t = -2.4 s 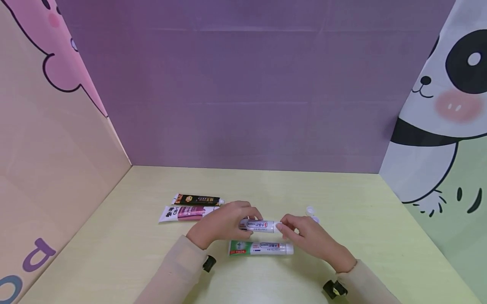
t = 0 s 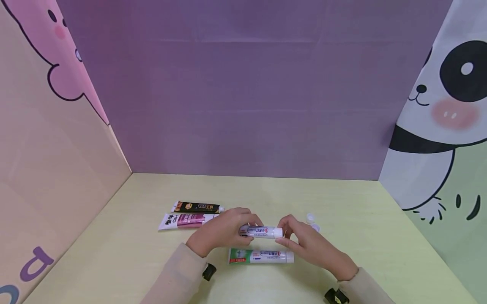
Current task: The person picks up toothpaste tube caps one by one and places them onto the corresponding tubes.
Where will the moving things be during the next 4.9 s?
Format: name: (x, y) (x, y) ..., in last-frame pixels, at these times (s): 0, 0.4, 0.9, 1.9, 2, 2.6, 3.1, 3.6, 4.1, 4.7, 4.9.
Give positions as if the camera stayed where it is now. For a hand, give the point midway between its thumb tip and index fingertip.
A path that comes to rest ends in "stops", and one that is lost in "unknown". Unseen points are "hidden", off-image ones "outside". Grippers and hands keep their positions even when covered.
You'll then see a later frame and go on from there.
green and white toothpaste tube: (252, 231) (252, 231) (253, 230) (259, 227) (259, 227) (260, 229) (259, 234) (260, 239) stops
white toothpaste cap: (279, 232) (279, 232) (280, 231) (290, 227) (290, 228) (290, 229) (288, 235) (288, 241) stops
left hand: (250, 230) (250, 230) (249, 231) (237, 227) (237, 226) (237, 228) (237, 233) (239, 237) (240, 240) (239, 238) (238, 236)
right hand: (271, 233) (268, 231) (271, 233) (279, 229) (279, 229) (278, 230) (277, 236) (277, 241) (277, 243) (278, 241) (280, 239)

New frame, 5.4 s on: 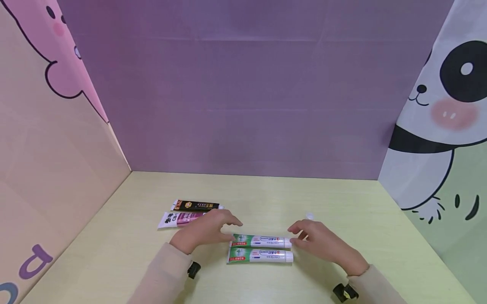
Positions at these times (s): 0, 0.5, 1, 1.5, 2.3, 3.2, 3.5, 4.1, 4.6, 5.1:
pink and white toothpaste tube: (187, 219) (187, 219) (187, 219) (194, 219) (192, 220) (207, 218) (212, 221) (220, 223) (227, 225) (233, 227)
white toothpaste cap: (315, 226) (315, 226) (315, 226) (315, 226) (314, 227) (314, 228) (314, 229) (313, 229) (305, 229) (298, 228)
left hand: (231, 229) (210, 220) (198, 219) (195, 220) (194, 220) (210, 219) (214, 221) (222, 225) (228, 226) (234, 226)
right hand: (282, 234) (289, 229) (295, 226) (300, 224) (304, 226) (304, 229) (305, 229) (303, 230) (295, 229) (288, 229)

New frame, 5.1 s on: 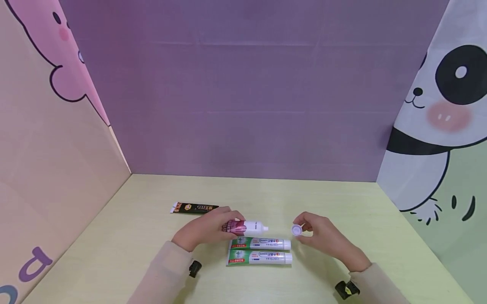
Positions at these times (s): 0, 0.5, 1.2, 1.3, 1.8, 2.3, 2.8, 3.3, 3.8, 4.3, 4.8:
pink and white toothpaste tube: (233, 228) (238, 228) (243, 229) stops
white toothpaste cap: (297, 230) (289, 230) (283, 230) (281, 231) stops
left hand: (234, 228) (238, 229) (243, 229) stops
right hand: (287, 230) (280, 229) (274, 231) (274, 232) (270, 231) (268, 226) (269, 224) (271, 230) stops

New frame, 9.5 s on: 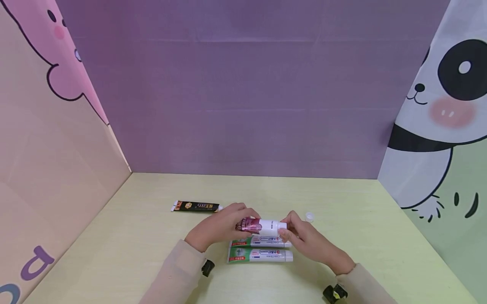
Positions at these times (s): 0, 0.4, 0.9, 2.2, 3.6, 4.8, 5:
pink and white toothpaste tube: (250, 225) (254, 224) (259, 222) (259, 219) (260, 226) stops
white toothpaste cap: (283, 227) (286, 225) (293, 223) (292, 221) (290, 228) stops
left hand: (248, 226) (241, 224) (228, 222) (233, 218) (233, 223) (231, 223) (229, 220)
right hand: (273, 228) (277, 226) (284, 222) (281, 220) (280, 227) stops

